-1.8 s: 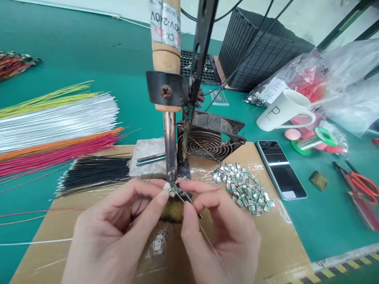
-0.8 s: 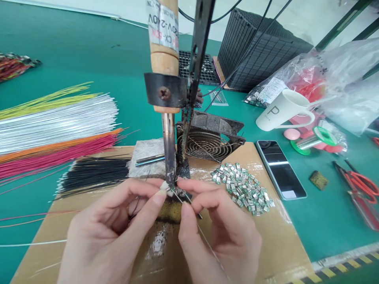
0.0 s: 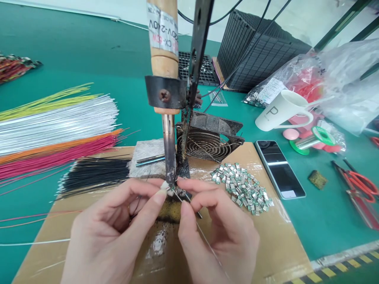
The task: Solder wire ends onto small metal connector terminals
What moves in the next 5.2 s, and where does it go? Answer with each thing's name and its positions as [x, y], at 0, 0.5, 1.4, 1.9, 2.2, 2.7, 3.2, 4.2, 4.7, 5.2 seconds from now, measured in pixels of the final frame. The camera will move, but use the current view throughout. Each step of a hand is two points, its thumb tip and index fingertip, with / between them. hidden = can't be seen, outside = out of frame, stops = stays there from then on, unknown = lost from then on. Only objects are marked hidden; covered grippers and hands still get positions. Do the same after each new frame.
left hand: [164, 197]/[155, 195] [164, 195]/[157, 195] [163, 198]/[156, 198] [162, 200]/[153, 198] [160, 200]/[151, 197] [158, 201]/[148, 199] [159, 200]/[149, 198] [160, 200]/[150, 198] [163, 198]/[153, 197] [166, 194]/[157, 194]

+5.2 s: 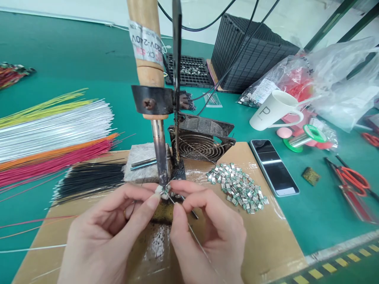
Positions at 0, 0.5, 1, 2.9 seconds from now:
thin silver solder wire: [191, 228] [191, 228] [191, 228] [196, 234]
left hand: [160, 197]/[151, 197] [159, 200]/[149, 199] [158, 200]/[150, 201] [162, 203]/[151, 205]
right hand: [177, 213]/[174, 222] [177, 213]/[176, 222] [177, 212]/[176, 221] [184, 216]/[182, 226]

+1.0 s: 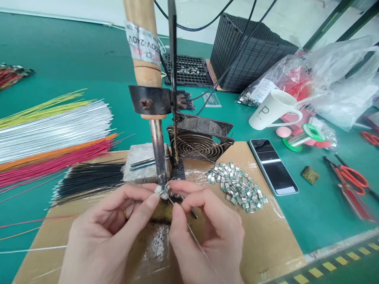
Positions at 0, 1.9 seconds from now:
thin silver solder wire: [189, 227] [195, 234]
right hand: [177, 212]/[175, 221] [183, 216]/[181, 225]

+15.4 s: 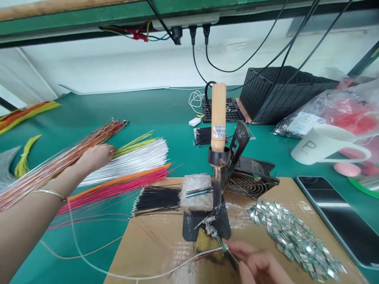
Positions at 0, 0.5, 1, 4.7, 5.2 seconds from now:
small metal connector with attached wires: hidden hidden [224, 251] [218, 222] [218, 221]
thin silver solder wire: hidden hidden outside [249, 261] [250, 263]
left hand: [127, 143]/[120, 149] [112, 136]/[108, 143] [152, 217]/[160, 217] [201, 226]/[208, 219] [199, 226]/[205, 222]

